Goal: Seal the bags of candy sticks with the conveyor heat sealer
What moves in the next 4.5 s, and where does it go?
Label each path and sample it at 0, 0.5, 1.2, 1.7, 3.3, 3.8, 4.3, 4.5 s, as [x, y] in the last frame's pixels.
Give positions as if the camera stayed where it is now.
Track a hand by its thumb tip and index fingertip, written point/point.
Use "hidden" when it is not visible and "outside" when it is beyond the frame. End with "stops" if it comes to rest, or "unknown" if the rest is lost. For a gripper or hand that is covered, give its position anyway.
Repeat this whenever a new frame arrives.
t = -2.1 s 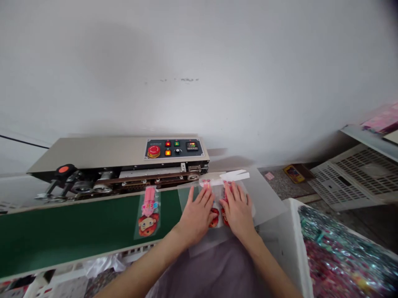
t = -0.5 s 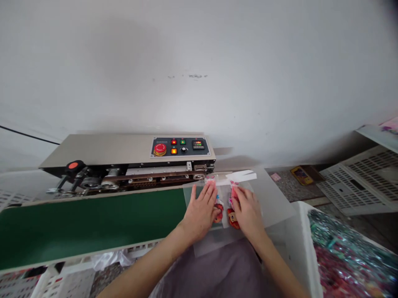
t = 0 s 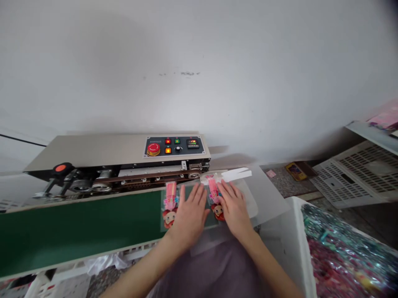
clear bag of candy sticks: [216, 199] [218, 200] [218, 201] [218, 201] [177, 207] [120, 258] hidden hidden
left hand: [210, 207]/[207, 192] [218, 211]/[218, 193] [222, 211]/[219, 193] [222, 211]/[219, 194] [184, 211]/[188, 193] unknown
right hand: [221, 197]/[216, 184] [219, 183]/[208, 180] [218, 183]/[210, 179] [218, 183]/[209, 179] [211, 210]/[204, 200] outside outside outside

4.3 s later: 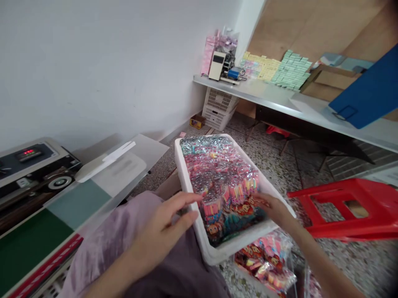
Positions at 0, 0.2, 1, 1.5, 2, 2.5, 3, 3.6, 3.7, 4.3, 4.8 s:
small bunch of candy bags: hidden hidden hidden [238, 207] [243, 208] [211, 186] [118, 198] [120, 182] [113, 182] stops
large bunch of candy bags: hidden hidden hidden [253, 196] [259, 200] [267, 182] [165, 166] [128, 159] [130, 159] [130, 158] [127, 160]
left hand: [194, 211]/[199, 202] [206, 206]/[209, 204] [217, 208]/[219, 207] [238, 195]/[235, 180] [246, 204]/[251, 198] [201, 177]/[203, 169] [96, 187]/[105, 180] [92, 172]/[98, 162] [83, 184]/[87, 173] unknown
right hand: [255, 201]/[249, 197] [263, 185]/[251, 171] [254, 185]/[245, 175] [255, 188]/[246, 184] [259, 189]/[249, 186] [268, 173]/[258, 169] [165, 153]/[167, 150] [125, 155]/[127, 153] [126, 155]/[127, 153] [127, 149]/[120, 145] [130, 158]/[131, 149]

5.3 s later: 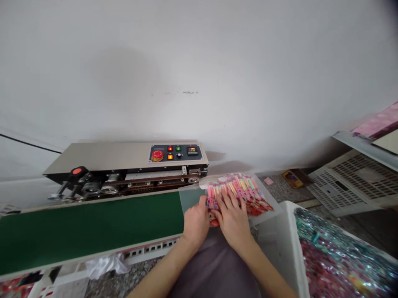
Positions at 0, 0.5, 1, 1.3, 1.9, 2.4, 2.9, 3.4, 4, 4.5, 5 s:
clear bag of candy sticks: hidden [204, 204] [203, 205] [196, 205] [123, 216] [123, 216] hidden hidden hidden hidden hidden
clear bag of candy sticks: hidden hidden hidden hidden hidden hidden [203, 205] [199, 205] [129, 216] [129, 216] hidden
clear bag of candy sticks: hidden hidden hidden hidden hidden hidden hidden [208, 204] [207, 205] [186, 205] [119, 218]
left hand: [204, 208]/[207, 202] [195, 205]/[198, 203] [204, 211]/[207, 193] [196, 210]/[199, 194] [210, 215]/[213, 197] [209, 213]/[212, 196] [201, 209]/[204, 194] [195, 208]/[200, 193] [209, 213]/[210, 196] [190, 209]/[191, 196] [205, 212]/[213, 198]
right hand: [213, 208]/[214, 195] [208, 203]/[208, 193] [210, 204]/[206, 193] [208, 203]/[205, 192] [213, 190]/[208, 187] [217, 191]/[213, 185] [210, 203]/[208, 192] [210, 203]/[206, 192] [210, 188]/[204, 184] [206, 203]/[208, 192] [214, 202]/[212, 189]

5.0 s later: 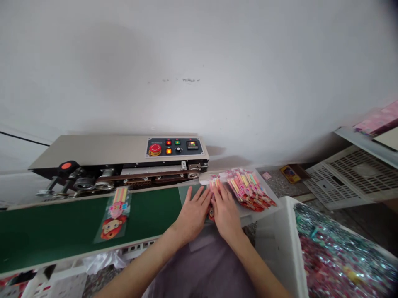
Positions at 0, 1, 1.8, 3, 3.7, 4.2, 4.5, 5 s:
clear bag of candy sticks: [213, 201] [205, 201] [124, 213] hidden hidden hidden hidden hidden
clear bag of candy sticks: hidden [216, 198] [206, 200] [99, 217] [99, 217] hidden hidden hidden
clear bag of candy sticks: hidden hidden [219, 197] [211, 206] [192, 237] [198, 235] [206, 206] [206, 199]
left hand: [205, 208]/[213, 193] [205, 205]/[207, 188] [208, 206]/[210, 189] [205, 212]/[208, 197] [209, 206]/[204, 209] [206, 200]/[204, 206] [202, 201]/[206, 186] [211, 209]/[211, 192]
right hand: [215, 198]/[212, 184] [212, 198]/[212, 185] [213, 199]/[209, 188] [214, 181]/[210, 183] [212, 202]/[209, 204] [213, 198]/[209, 203] [213, 179]/[208, 183] [243, 179]/[240, 175]

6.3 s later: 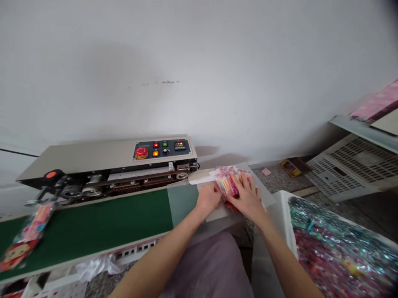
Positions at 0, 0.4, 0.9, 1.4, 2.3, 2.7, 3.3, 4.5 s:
large bunch of candy bags: [234, 188] [236, 188] [244, 191] [242, 189] [243, 189] [237, 189] [242, 189] [239, 193]
clear bag of candy sticks: [224, 192] [208, 193] [201, 196] [200, 197] [196, 199] [159, 204] [72, 227] hidden
left hand: [219, 195]/[222, 198] [197, 195]/[200, 196] [210, 203]/[206, 187] [209, 211]/[206, 191] [202, 209]/[201, 191] [180, 199]/[182, 189] [214, 184]/[217, 182] [188, 195]/[189, 185]
right hand: [227, 191]/[233, 174] [231, 188]/[236, 175] [221, 183]/[215, 177] [202, 181]/[195, 182] [221, 187]/[214, 180] [237, 181]/[241, 173] [233, 187]/[234, 176] [208, 194]/[204, 184]

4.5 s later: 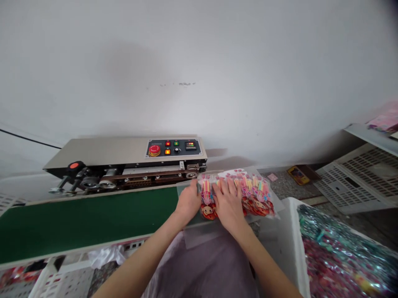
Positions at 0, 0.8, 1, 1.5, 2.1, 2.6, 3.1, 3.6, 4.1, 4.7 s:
clear bag of candy sticks: [207, 200] [207, 198] [206, 198] [202, 199] [158, 205] [158, 205] [158, 205] hidden hidden hidden
clear bag of candy sticks: hidden hidden hidden hidden [209, 201] [194, 200] [134, 208] [134, 208] hidden hidden
clear bag of candy sticks: hidden hidden hidden hidden hidden [206, 199] [205, 200] [205, 201] [201, 200] [138, 206]
left hand: [197, 194]/[198, 184] [201, 202]/[203, 187] [206, 202]/[211, 188] [205, 208]/[207, 189] [207, 204]/[209, 189] [196, 204]/[196, 188] [210, 206]/[211, 190] [209, 209]/[209, 191] [204, 207]/[205, 190] [216, 208]/[215, 193]
right hand: [217, 195]/[213, 185] [215, 194]/[211, 185] [218, 194]/[215, 183] [216, 195]/[215, 184] [216, 196]/[214, 185] [206, 197]/[202, 186] [220, 195]/[218, 185] [210, 183]/[203, 179] [223, 190]/[217, 181] [220, 188]/[213, 182]

